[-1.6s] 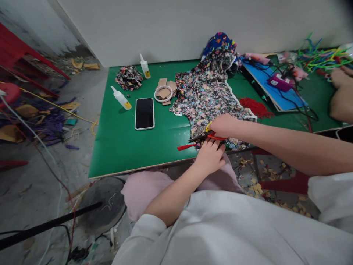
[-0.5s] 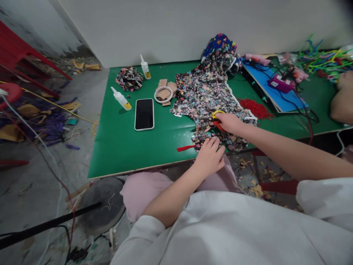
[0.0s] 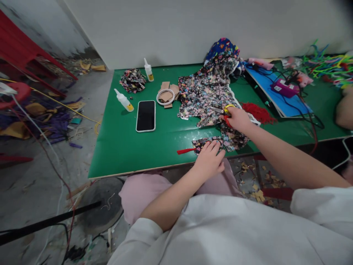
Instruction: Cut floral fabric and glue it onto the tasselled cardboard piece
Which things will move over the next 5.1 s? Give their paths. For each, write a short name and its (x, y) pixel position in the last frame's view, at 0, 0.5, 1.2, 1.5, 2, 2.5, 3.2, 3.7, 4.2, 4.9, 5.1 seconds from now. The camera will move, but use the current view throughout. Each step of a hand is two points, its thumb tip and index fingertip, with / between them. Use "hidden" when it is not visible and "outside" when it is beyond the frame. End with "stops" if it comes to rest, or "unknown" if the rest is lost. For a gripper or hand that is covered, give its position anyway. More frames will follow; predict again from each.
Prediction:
red and yellow scissors: (225, 113) (234, 117) (231, 122) stops
small floral fabric strip: (205, 143) (197, 140) (192, 140) (187, 141) (188, 141) (188, 141) (186, 141) (187, 141) (190, 139) (189, 144) (188, 145)
cardboard piece with red tassel: (198, 149) (191, 148) hidden hidden hidden hidden hidden hidden (190, 134) stops
left hand: (223, 163)/(224, 152) (214, 159)/(213, 148) (182, 135)/(182, 133) (182, 145)/(182, 144) (180, 146)/(181, 145) (178, 144)/(176, 145) (176, 145)/(174, 147) (183, 146)/(182, 141) (188, 144)/(186, 132) (180, 139)/(185, 131) (178, 137)/(185, 136)
right hand: (220, 117)/(225, 116) (231, 121)/(235, 120) (207, 135)/(204, 134) (196, 142)/(194, 139) (197, 143)/(195, 140) (198, 143)/(195, 139) (198, 143)/(195, 139) (198, 142)/(194, 139) (197, 132)/(196, 133) stops

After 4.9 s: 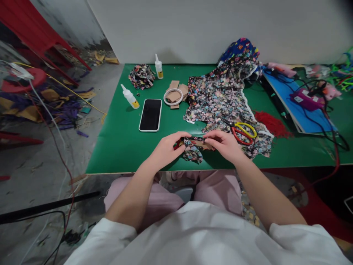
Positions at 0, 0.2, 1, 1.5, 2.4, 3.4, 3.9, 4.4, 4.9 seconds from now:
small floral fabric strip: (192, 152) (191, 153) (178, 152) (187, 117) (189, 127) (193, 128) (187, 123) stops
cardboard piece with red tassel: (197, 142) (197, 142) (194, 140) (194, 147) (192, 150) (190, 150) stops
glue bottle with yellow label: (131, 99) (131, 99) (131, 99) (131, 99) (131, 99) (131, 99) (131, 99) (145, 97) (180, 128)
white glue nozzle cap: (124, 88) (124, 88) (124, 88) (124, 88) (124, 88) (124, 88) (124, 88) (156, 90) (196, 133)
left hand: (184, 145)/(190, 137) (181, 143)/(189, 143) (169, 146)/(175, 148) (184, 105)/(186, 104) (175, 134)/(176, 135) (181, 131)/(188, 125) (153, 119)/(149, 108) (148, 104)/(144, 92) (189, 136)/(185, 119)
right hand: (205, 140)/(203, 138) (204, 139)/(202, 139) (202, 134)/(200, 134) (201, 141)/(200, 144) (197, 145)/(198, 147) (196, 149)/(189, 141) (203, 144)/(198, 131) (205, 139)/(202, 127) (189, 136)/(184, 123)

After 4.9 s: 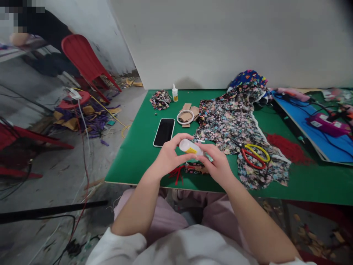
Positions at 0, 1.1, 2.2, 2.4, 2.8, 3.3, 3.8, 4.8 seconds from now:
glue bottle with yellow label: (189, 148) (181, 146) (182, 148) (180, 144) (193, 152) (201, 156) (204, 157) (192, 160)
white glue nozzle cap: (203, 154) (216, 160) (214, 160) (215, 160) (206, 163) (207, 163) (210, 163) (199, 167)
left hand: (197, 156)/(194, 140) (196, 146)/(190, 149) (198, 149)/(191, 152) (185, 137)/(186, 142) (201, 155)/(203, 146) (195, 165)/(194, 150) (177, 167)/(178, 167) (198, 164)/(201, 147)
right hand: (197, 156)/(193, 144) (213, 162)/(218, 149) (213, 163)/(217, 150) (214, 163)/(217, 153) (202, 160)/(199, 154) (200, 159)/(198, 158) (205, 158)/(205, 160) (195, 167)/(192, 162)

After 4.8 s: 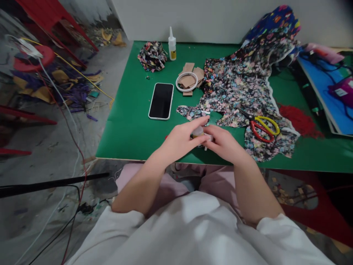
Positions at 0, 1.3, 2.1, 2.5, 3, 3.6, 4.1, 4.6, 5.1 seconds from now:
glue bottle with yellow label: (198, 132) (184, 116) (200, 125) (213, 127) (219, 132) (222, 132) (220, 132) (216, 130) (217, 129)
white glue nozzle cap: (207, 141) (216, 139) (220, 136) (230, 134) (233, 135) stops
left hand: (207, 137)/(211, 117) (174, 98)/(180, 102) (209, 127)/(202, 119) (215, 132)/(213, 109) (221, 139)/(219, 112) (225, 140)/(221, 109) (223, 133)/(213, 105) (216, 127)/(217, 116) (219, 130)/(216, 115)
right hand: (201, 140)/(197, 136) (221, 133)/(217, 131) (229, 131)/(222, 133) (242, 128)/(231, 130) (244, 128)/(233, 130) (246, 128)/(233, 129) (246, 128)/(233, 130) (246, 129)/(234, 130) (244, 129)/(235, 126)

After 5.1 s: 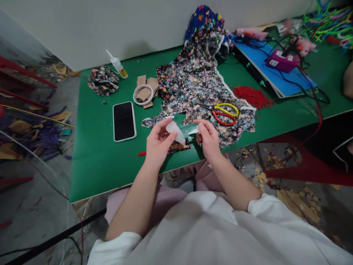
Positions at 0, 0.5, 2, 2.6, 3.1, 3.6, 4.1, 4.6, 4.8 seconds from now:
glue bottle with yellow label: (176, 132) (175, 132) (166, 127) (164, 127) (177, 131) (162, 123) (164, 123) (186, 135) (190, 138)
white glue nozzle cap: (194, 131) (195, 130) (194, 130) (194, 131) (200, 144) (197, 143) (195, 143) (209, 143) (214, 140)
left hand: (177, 133)/(171, 120) (175, 134)/(168, 117) (163, 125)/(159, 116) (157, 123)/(155, 122) (180, 136)/(174, 127) (148, 115)/(157, 109) (152, 118)/(156, 111) (189, 142)/(174, 115) (191, 145)/(181, 119)
right hand: (200, 124)/(194, 123) (201, 123)/(195, 121) (200, 124)/(194, 123) (199, 123)/(193, 123) (204, 135)/(199, 134) (201, 137)/(198, 139) (199, 138)/(197, 140) (201, 136)/(204, 142) (199, 141)/(202, 134)

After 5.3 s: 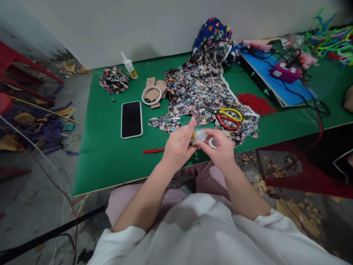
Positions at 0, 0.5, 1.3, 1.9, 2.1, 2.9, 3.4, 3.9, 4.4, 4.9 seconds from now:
glue bottle with yellow label: (199, 136) (182, 131) (189, 131) (189, 135) (190, 134) (190, 139) (190, 133) (193, 136) (192, 137) (189, 138)
white glue nozzle cap: (213, 143) (216, 141) (206, 138) (202, 141) (203, 140) (201, 142) (205, 140) (204, 141) (202, 144) (200, 143)
left hand: (200, 145)/(195, 120) (186, 132)/(173, 113) (193, 140)/(180, 111) (194, 142)/(186, 115) (195, 143)/(182, 113) (189, 136)/(192, 124) (191, 139)/(188, 125) (194, 142)/(192, 128) (194, 143)/(192, 129) (194, 139)/(194, 131)
right hand: (196, 142)/(200, 133) (204, 136)/(201, 131) (191, 138)/(191, 131) (192, 141)/(190, 135) (192, 140)/(191, 134) (189, 143)/(189, 141) (192, 140)/(191, 135) (191, 141)/(191, 131) (191, 142)/(189, 133) (189, 143)/(187, 136)

